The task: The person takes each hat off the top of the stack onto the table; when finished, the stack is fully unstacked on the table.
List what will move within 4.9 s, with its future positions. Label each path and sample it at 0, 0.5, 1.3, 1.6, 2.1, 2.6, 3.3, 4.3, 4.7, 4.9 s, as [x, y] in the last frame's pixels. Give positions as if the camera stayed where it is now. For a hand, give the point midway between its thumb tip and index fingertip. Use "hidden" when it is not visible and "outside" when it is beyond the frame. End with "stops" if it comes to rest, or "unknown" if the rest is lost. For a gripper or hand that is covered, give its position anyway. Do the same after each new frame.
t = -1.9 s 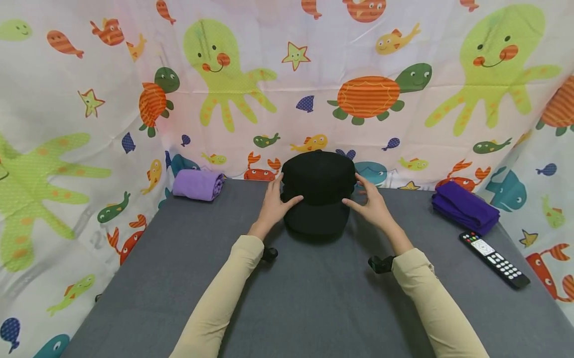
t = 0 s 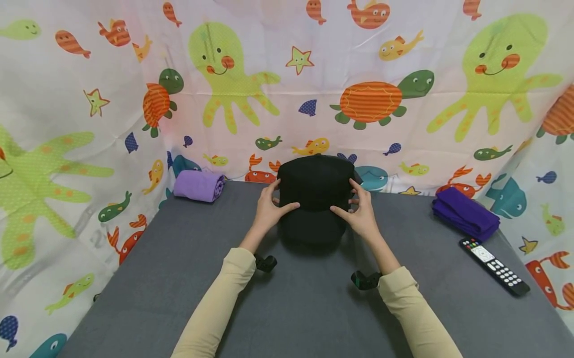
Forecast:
plain black cap: [314, 198] [303, 201] [267, 220] [254, 227] [247, 231] [245, 229] [246, 223] [247, 209] [249, 203] [250, 201]
left hand: [291, 190] [279, 194] [244, 213] [231, 219] [225, 225] [224, 224] [228, 237] [230, 228] [228, 223] [228, 221]
right hand: [343, 192] [332, 195] [297, 212] [285, 219] [274, 231] [269, 236] [269, 237] [266, 229] [265, 224] [265, 221]

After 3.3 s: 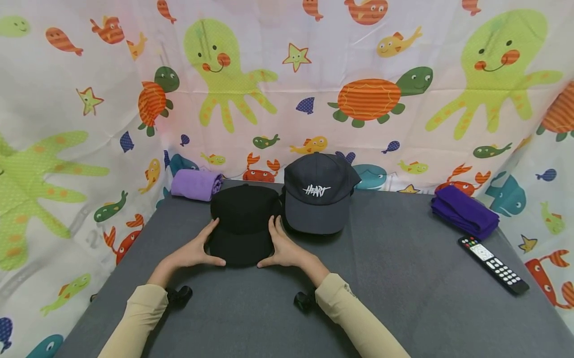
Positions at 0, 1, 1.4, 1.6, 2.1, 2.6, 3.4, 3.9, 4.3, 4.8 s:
plain black cap: [244, 223] [245, 208] [247, 202] stops
left hand: [225, 236] [227, 227] [226, 222] [225, 221] [228, 220] [241, 216] [269, 215] [288, 213] [296, 209] [298, 202]
right hand: [267, 237] [264, 228] [263, 223] [263, 221] [263, 222] [266, 226] [283, 222] [315, 214] [337, 208] [347, 201]

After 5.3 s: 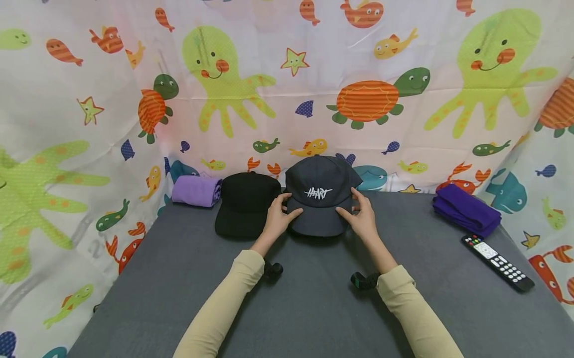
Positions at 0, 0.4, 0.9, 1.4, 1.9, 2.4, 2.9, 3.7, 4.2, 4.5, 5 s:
gray cap with HEART lettering: [318, 196] [318, 196] [320, 198] [324, 204] [332, 209] [350, 217] [372, 227] [404, 247] [407, 247] [405, 246] [404, 243]
left hand: [299, 201] [299, 201] [300, 202] [302, 207] [310, 212] [324, 219] [342, 229] [374, 247] [382, 254] stops
right hand: [346, 197] [347, 197] [350, 198] [355, 203] [367, 208] [383, 216] [404, 228] [440, 247] [438, 256] [436, 260] [427, 269]

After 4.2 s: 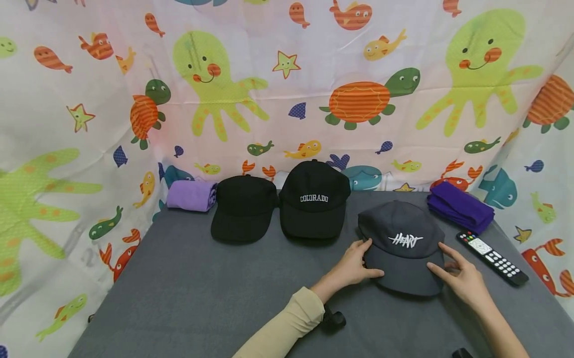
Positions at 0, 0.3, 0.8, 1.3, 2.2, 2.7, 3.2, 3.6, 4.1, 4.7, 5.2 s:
gray cap with HEART lettering: [403, 246] [401, 244] [399, 241] [395, 231] [390, 214] [390, 208] stops
left hand: [378, 253] [381, 260] [379, 256] [375, 247] [369, 228] [370, 225] [369, 223] [372, 225] [373, 227] [364, 227] [336, 226]
right hand: [433, 253] [431, 257] [423, 267] [418, 256] [417, 236] [416, 231] [415, 229] [416, 229] [417, 221] [381, 218] [356, 223]

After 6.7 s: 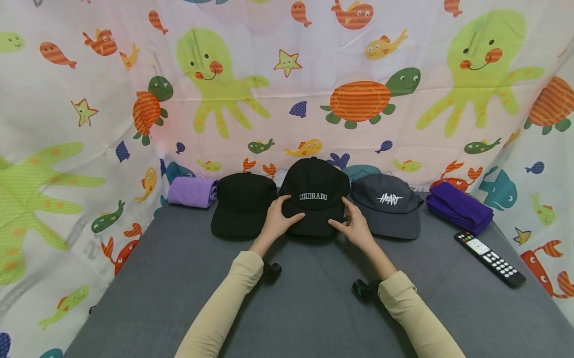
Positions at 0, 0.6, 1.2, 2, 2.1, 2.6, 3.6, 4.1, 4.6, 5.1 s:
black cap with COLORADO lettering: [313, 198] [314, 199] [312, 206] [301, 220] [298, 223] [287, 235] [246, 254] [219, 267] [187, 279] [166, 284]
left hand: [299, 204] [298, 204] [296, 212] [283, 226] [280, 229] [268, 239] [226, 260] [198, 274] [167, 281] [147, 285]
right hand: [338, 209] [339, 210] [340, 217] [335, 229] [333, 231] [322, 241] [285, 256] [260, 268] [232, 280] [211, 282]

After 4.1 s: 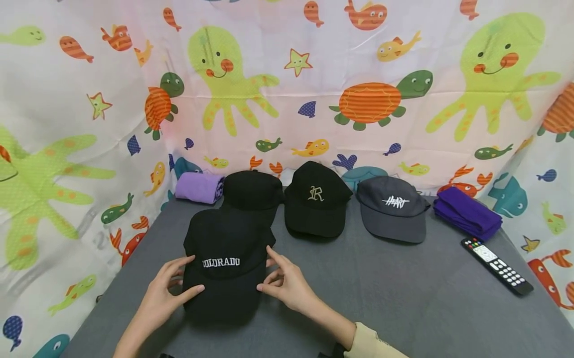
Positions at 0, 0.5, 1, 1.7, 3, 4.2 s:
black cap with COLORADO lettering: [225, 263] [193, 273] [173, 277] [166, 264] stops
left hand: [204, 268] [173, 274] [154, 278] [148, 265] [155, 250] [235, 242]
right hand: [265, 265] [237, 276] [216, 277] [204, 270] [227, 271] [280, 258]

